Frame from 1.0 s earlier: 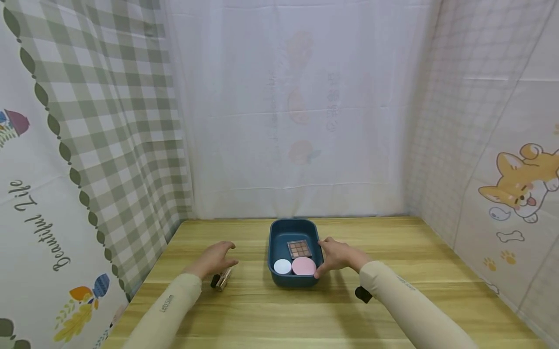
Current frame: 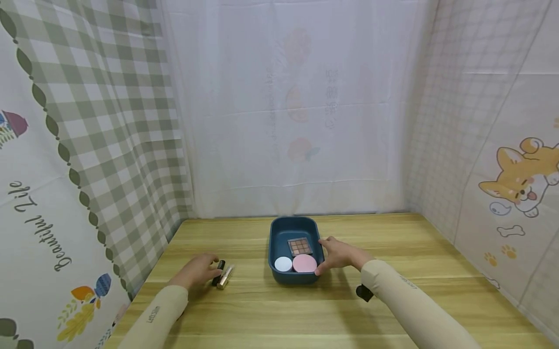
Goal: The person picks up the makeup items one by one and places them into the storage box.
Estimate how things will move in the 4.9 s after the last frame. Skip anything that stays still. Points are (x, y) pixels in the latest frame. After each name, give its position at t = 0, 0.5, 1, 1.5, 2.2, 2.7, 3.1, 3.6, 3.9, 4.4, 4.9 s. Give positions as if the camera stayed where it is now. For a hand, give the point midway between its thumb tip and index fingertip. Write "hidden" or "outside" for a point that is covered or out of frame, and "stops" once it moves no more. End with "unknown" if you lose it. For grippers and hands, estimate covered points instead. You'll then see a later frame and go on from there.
black lipstick tube: (218, 272) (218, 272) (223, 269) (222, 268) (222, 267) (222, 265) (221, 256) (227, 245) (237, 241) (251, 236) (264, 234)
left hand: (223, 270) (223, 270) (221, 277) (221, 276) (221, 275) (221, 272) (221, 264) (226, 253) (236, 250) (250, 245) (264, 243)

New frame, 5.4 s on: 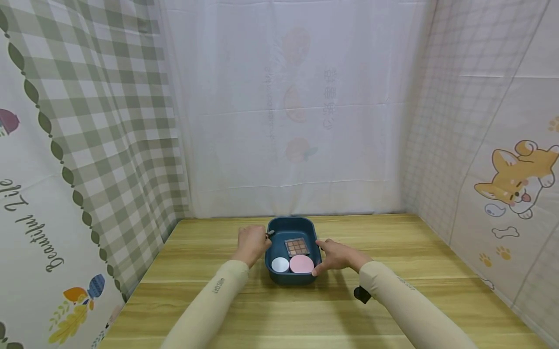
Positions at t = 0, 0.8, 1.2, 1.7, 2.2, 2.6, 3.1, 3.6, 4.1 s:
black lipstick tube: (269, 235) hidden hidden hidden hidden (275, 248) stops
left hand: (270, 244) (283, 245) (282, 244) (285, 246) (280, 245) (278, 244) (270, 241) (251, 244) (234, 255)

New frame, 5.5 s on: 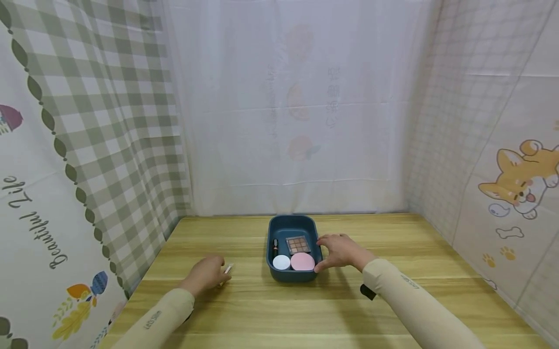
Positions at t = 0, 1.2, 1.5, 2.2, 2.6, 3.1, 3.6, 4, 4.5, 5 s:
makeup brush with white handle: (226, 271) (227, 270) (228, 264) (238, 250) (245, 243) (256, 235) (271, 229) (282, 229) (289, 229) hidden
left hand: (229, 276) (226, 275) (231, 269) (240, 255) (248, 247) (260, 240) (275, 236) (285, 236) (292, 238) (290, 238)

